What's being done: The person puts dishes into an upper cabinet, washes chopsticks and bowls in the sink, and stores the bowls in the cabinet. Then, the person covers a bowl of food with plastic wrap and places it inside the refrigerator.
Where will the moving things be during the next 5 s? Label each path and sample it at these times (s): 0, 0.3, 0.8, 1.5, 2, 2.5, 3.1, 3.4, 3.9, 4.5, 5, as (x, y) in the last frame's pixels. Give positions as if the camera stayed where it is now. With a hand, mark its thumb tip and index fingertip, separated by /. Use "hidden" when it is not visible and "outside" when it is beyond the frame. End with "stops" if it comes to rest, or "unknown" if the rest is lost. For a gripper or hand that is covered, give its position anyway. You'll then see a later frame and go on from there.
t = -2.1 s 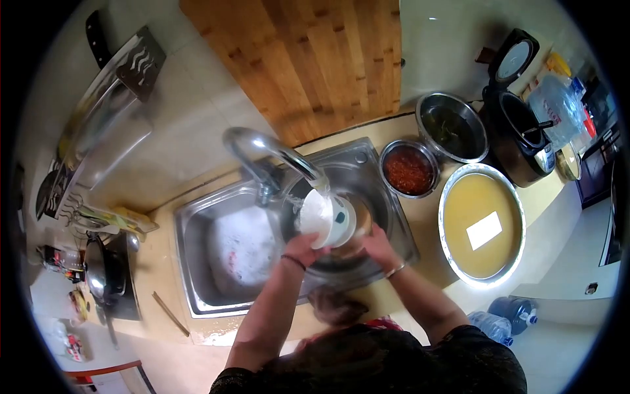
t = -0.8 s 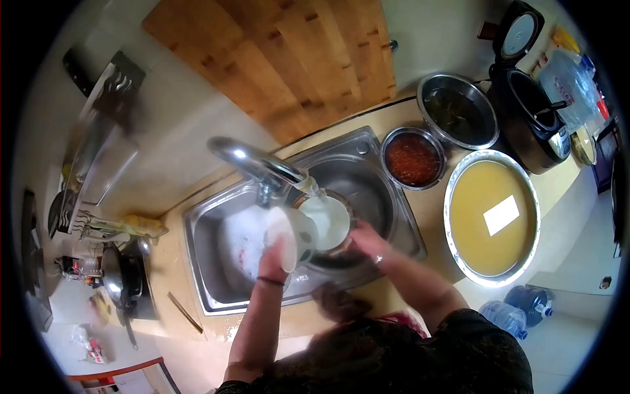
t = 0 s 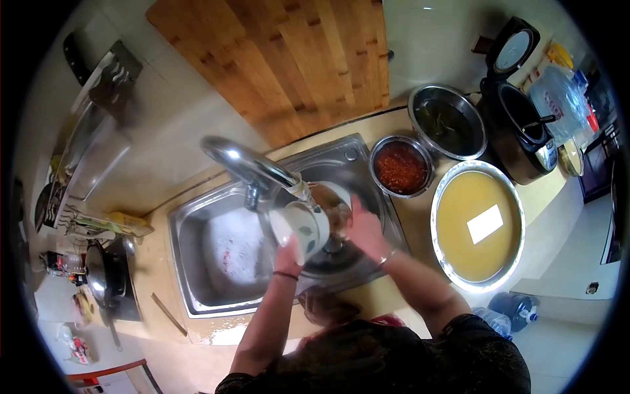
white bowl with leaf pattern: (294, 232) (279, 242) (268, 247) (289, 241) (328, 239) (327, 235) (323, 245) (314, 249) (298, 247) (285, 261) (267, 280)
white bowl with leaf pattern: (315, 228) (292, 239) (282, 243) (309, 236) hidden hidden hidden (325, 239) (312, 241) (296, 254) (275, 273)
large bowl with brown patterned interior: (331, 209) (309, 212) (319, 230) (330, 212) (328, 230) (329, 235) (326, 241) (315, 230) (304, 235) (278, 252) (252, 278)
left hand: (295, 238)/(300, 235) (297, 264)/(287, 250) (281, 266)/(274, 249) (298, 258)/(293, 244) (309, 238)/(301, 237) (296, 229)/(290, 220) (293, 234)/(279, 225) (304, 252)/(294, 246) (303, 260)/(310, 251) (285, 267)/(290, 265) (263, 279)/(271, 279)
right hand: (350, 221)/(355, 197) (338, 215)/(332, 195) (339, 230)/(338, 220) (360, 218)/(354, 194) (351, 240)/(347, 230) (351, 243)/(348, 234) (349, 249)/(347, 239) (343, 250)/(342, 224) (333, 242)/(320, 215) (306, 264)/(284, 238) (276, 288)/(255, 264)

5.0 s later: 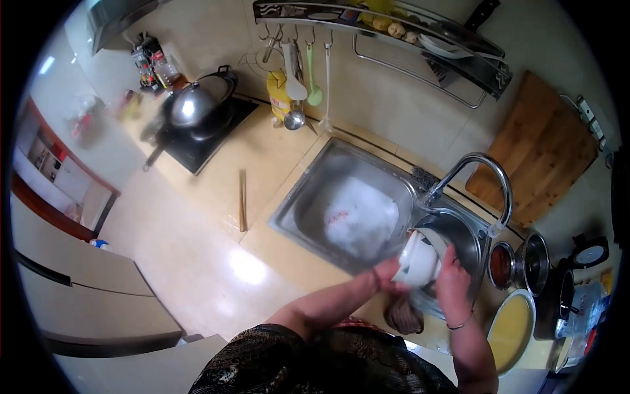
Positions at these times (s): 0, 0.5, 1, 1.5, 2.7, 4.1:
white bowl with leaf pattern: (414, 261) (409, 257) (398, 257) (354, 224) (349, 193) (354, 225)
white bowl with leaf pattern: (428, 262) (423, 261) (398, 245) (372, 228) (365, 197) hidden
large bowl with brown patterned interior: (435, 252) (434, 269) (403, 261) (372, 218) (361, 182) (353, 227)
left hand: (412, 258)/(419, 263) (408, 269)/(409, 260) (378, 248)/(375, 233) (344, 219)/(344, 216) (352, 195)/(362, 192) (343, 204)/(338, 196)
right hand: (445, 271)/(454, 246) (438, 279)/(449, 267) (420, 278)/(420, 269) (377, 241)/(395, 228) (366, 192)/(380, 178) (365, 245)/(362, 243)

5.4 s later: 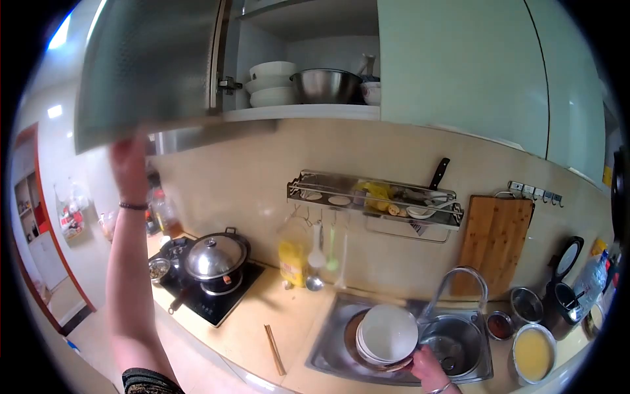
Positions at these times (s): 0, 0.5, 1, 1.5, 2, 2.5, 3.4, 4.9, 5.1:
white bowl with leaf pattern: (389, 332) (337, 302) (309, 299) (293, 255) (260, 5) (306, 38) hidden hidden hidden
white bowl with leaf pattern: (381, 342) (326, 311) (304, 310) (289, 272) hidden hidden hidden hidden hidden
large bowl with brown patterned interior: (375, 342) (319, 311) (301, 312) (287, 279) (268, 36) (308, 57) hidden hidden hidden
frosted glass cabinet door: (150, 67) (143, 84) stops
bunch of wooden chopsticks: (275, 350) (275, 350) (275, 350) (275, 350) (275, 350) (275, 350) (272, 346) (319, 334) (330, 330)
left hand: (139, 130)/(134, 122) (136, 173)/(128, 157) (270, 293)/(293, 294) (248, 255)/(280, 256) (193, 76)/(239, 88) (183, 259)/(189, 251) (267, 345)/(269, 343) (301, 342)/(305, 349) (302, 345)/(309, 350)
right hand: (407, 347)/(399, 344) (352, 322)/(345, 319) (335, 316)/(328, 317) (322, 307)/(329, 294) (289, 54)/(311, 25) (322, 61)/(335, 40) (307, 283)/(297, 272) (322, 323)/(315, 326) (337, 316)/(330, 320)

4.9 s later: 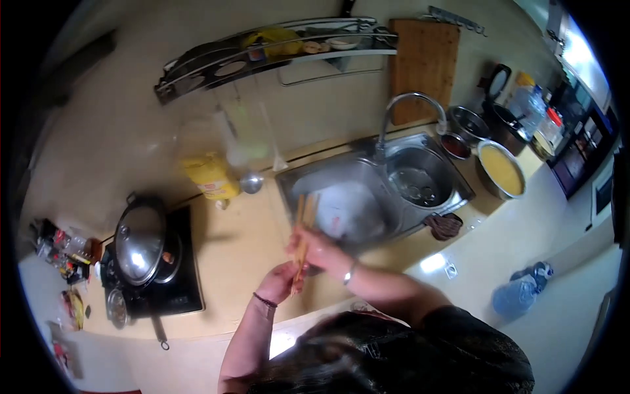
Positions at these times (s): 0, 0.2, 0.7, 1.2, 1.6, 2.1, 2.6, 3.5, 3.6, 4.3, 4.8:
bunch of wooden chopsticks: (303, 239) (311, 225) (353, 222) (311, 242) outside outside (124, 392) (49, 308) (39, 293) hidden hidden
left hand: (295, 263)/(305, 266) (299, 265)/(309, 265) (106, 276)/(97, 265) unknown
right hand: (299, 225)/(293, 234) (308, 207)/(304, 216) (360, 224)/(362, 227) (338, 261)/(341, 261) (253, 384)/(253, 376) outside (108, 387)/(111, 389) (48, 298)/(50, 300) (40, 284)/(41, 285) unknown

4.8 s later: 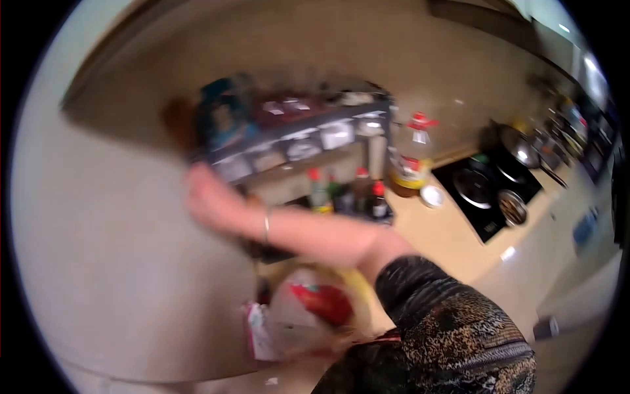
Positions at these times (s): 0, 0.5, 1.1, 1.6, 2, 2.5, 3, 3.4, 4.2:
clear plastic wrap cover: (383, 241) (383, 241) (383, 241) (391, 228) (511, 213) (533, 212) (539, 226) (532, 234) (519, 216)
left hand: (278, 357)/(278, 355) (337, 326)/(335, 325) (460, 292)/(457, 290) (396, 237)/(390, 231) (509, 214)/(507, 208) (529, 207)/(530, 206) (531, 221)/(533, 225) (526, 225)/(527, 225) (505, 214)/(505, 212)
right hand: (198, 203)/(196, 190) (438, 284)/(436, 281) (527, 291)/(526, 291) (534, 253)/(534, 253) (537, 208)/(535, 204) (537, 206)/(536, 207) (547, 216)/(547, 217) (539, 231)/(537, 232) (528, 210)/(526, 207)

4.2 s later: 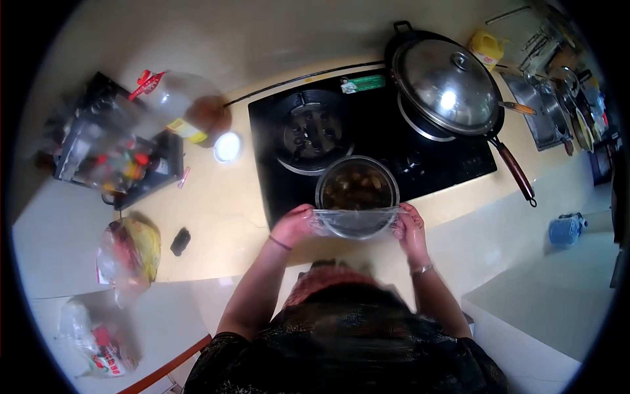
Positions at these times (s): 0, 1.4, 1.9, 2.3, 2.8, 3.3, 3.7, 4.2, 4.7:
clear plastic wrap cover: (357, 222) (359, 202) (358, 199) (353, 210) (350, 208) (351, 201) (349, 212) (350, 210) (352, 216)
steel bowl of cooked food: (357, 195) (360, 195) (359, 195) (354, 209) (350, 205) (350, 202) (349, 212) (349, 212) (352, 217)
left hand: (306, 212)/(311, 208) (327, 176)/(325, 170) (323, 172)/(323, 174) (318, 184)/(318, 187) (313, 183)/(317, 182) (320, 174)/(323, 169) (316, 183)/(318, 183) (324, 171)/(321, 175) (331, 173)/(334, 181)
right hand: (401, 213)/(400, 205) (395, 186)/(396, 181) (394, 174)/(394, 171) (390, 189)/(387, 193) (390, 184)/(386, 180) (386, 177)/(384, 174) (386, 189)/(383, 188) (383, 184)/(385, 195) (385, 181)/(382, 190)

